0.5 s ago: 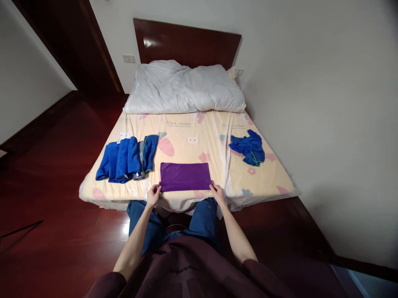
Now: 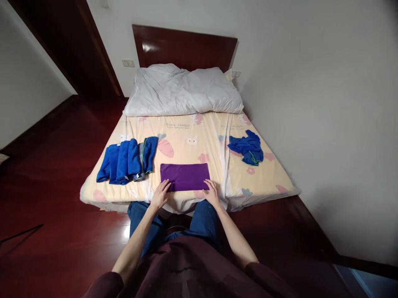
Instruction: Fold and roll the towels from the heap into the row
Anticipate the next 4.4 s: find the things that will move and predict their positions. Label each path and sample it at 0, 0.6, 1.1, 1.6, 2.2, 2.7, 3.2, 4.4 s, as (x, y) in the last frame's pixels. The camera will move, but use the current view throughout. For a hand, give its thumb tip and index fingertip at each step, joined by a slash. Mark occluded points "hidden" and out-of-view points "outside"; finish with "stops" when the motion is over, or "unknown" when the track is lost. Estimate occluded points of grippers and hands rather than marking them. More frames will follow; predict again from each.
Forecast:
left hand: (167, 193)/(171, 183) (164, 189)/(171, 182) (159, 196)/(165, 188) (162, 190)/(162, 189) (161, 187)/(158, 184) (168, 189)/(170, 185) (166, 190)/(172, 182) (161, 182)/(160, 184)
right hand: (205, 189)/(203, 181) (210, 189)/(204, 182) (211, 196)/(206, 187) (210, 191)/(208, 189) (211, 187)/(213, 185) (203, 188)/(202, 183) (207, 191)/(201, 183) (208, 183)/(210, 187)

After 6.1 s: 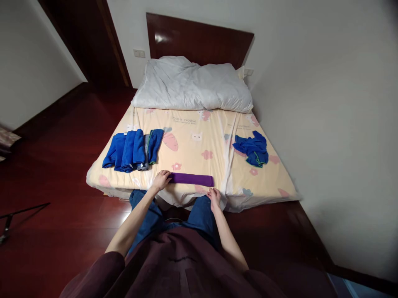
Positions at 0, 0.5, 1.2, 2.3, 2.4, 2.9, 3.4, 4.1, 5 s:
purple towel: (188, 179) (191, 179) (187, 166) (163, 148) (163, 149) (153, 148) (153, 148) (151, 142) (152, 144)
left hand: (171, 178)/(172, 175) (171, 182)/(173, 175) (172, 182)/(176, 175) (159, 165)/(158, 163) (159, 165)/(158, 162) (167, 212)/(170, 211) (174, 175)/(180, 171) (156, 167)/(159, 169) (199, 175)/(197, 176)
right hand: (211, 187)/(212, 188) (206, 178)/(209, 183) (193, 157)/(196, 151) (154, 140)/(155, 133) (153, 140)/(155, 132) (182, 181)/(186, 177) (193, 215)/(191, 216) (198, 211)/(194, 214) (207, 205)/(205, 202)

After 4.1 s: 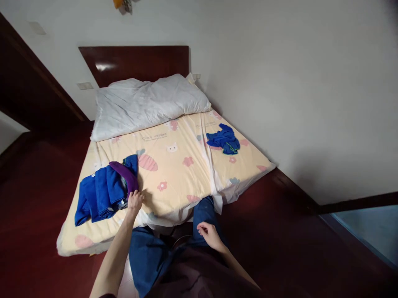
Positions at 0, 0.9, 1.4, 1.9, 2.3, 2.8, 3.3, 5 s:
plain blue towel: (223, 137) (223, 137) (223, 137) (222, 139) (193, 184) (198, 180) (187, 210) (150, 275)
left hand: (141, 199)/(145, 199) (187, 187)/(187, 189) (186, 186)/(185, 183) (186, 186)/(185, 183) (186, 190)/(186, 187) (182, 208)/(185, 204) (174, 235)/(180, 234) unknown
right hand: (198, 226)/(196, 230) (204, 215)/(202, 212) (224, 146)/(226, 143) (222, 140)/(222, 139) (195, 201)/(197, 206) (219, 183)/(217, 183) (173, 242)/(168, 244) (218, 238)/(226, 248)

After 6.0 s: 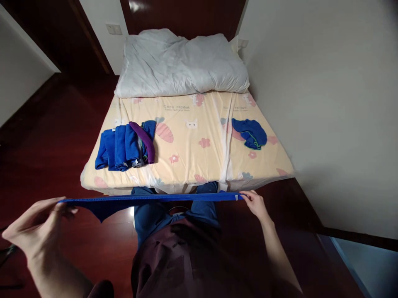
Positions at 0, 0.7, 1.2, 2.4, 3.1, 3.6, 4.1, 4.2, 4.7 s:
plain blue towel: (155, 199) (192, 157) (211, 162) (201, 159) (199, 163) (199, 162) (201, 161) stops
right hand: (242, 195)/(240, 194) (291, 145)/(292, 145) (311, 168)/(310, 167) (255, 165)/(255, 168) (200, 158)/(201, 151) (234, 148)/(238, 144) (237, 146)/(242, 144) (235, 145)/(240, 143) (190, 160)/(191, 153)

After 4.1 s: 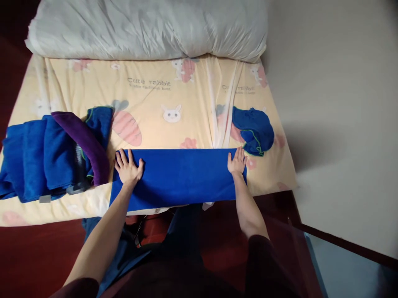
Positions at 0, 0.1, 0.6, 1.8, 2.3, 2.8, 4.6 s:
left hand: (141, 159)/(129, 149) (141, 159)/(129, 149) (151, 172)/(146, 160) (102, 242)/(104, 228) (100, 239)/(105, 228) (99, 241)/(105, 231) (188, 155)/(186, 157)
right hand: (232, 153)/(239, 147) (229, 153)/(237, 147) (162, 181)/(165, 167) unknown

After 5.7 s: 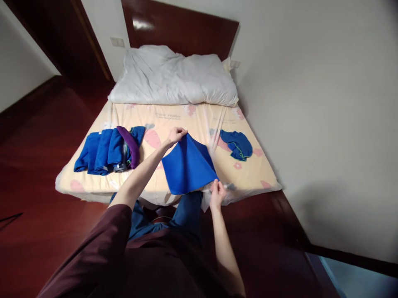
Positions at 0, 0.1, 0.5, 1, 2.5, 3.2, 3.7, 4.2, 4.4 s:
plain blue towel: (188, 166) (190, 161) (175, 137) (159, 137) (170, 162) (171, 170) stops
left hand: (187, 130)/(186, 135) (182, 124)/(180, 130) (142, 103)/(142, 108) (113, 105)/(114, 99) (148, 177)/(147, 170) (147, 188)/(146, 188) (146, 180)/(146, 182) stops
right hand: (216, 180)/(212, 188) (225, 171)/(219, 179) (219, 122)/(216, 128) (201, 117)/(205, 117) (190, 178)/(193, 181) (191, 189)/(194, 188) (188, 156)/(190, 156) (191, 151)/(192, 150) (192, 150)/(192, 149)

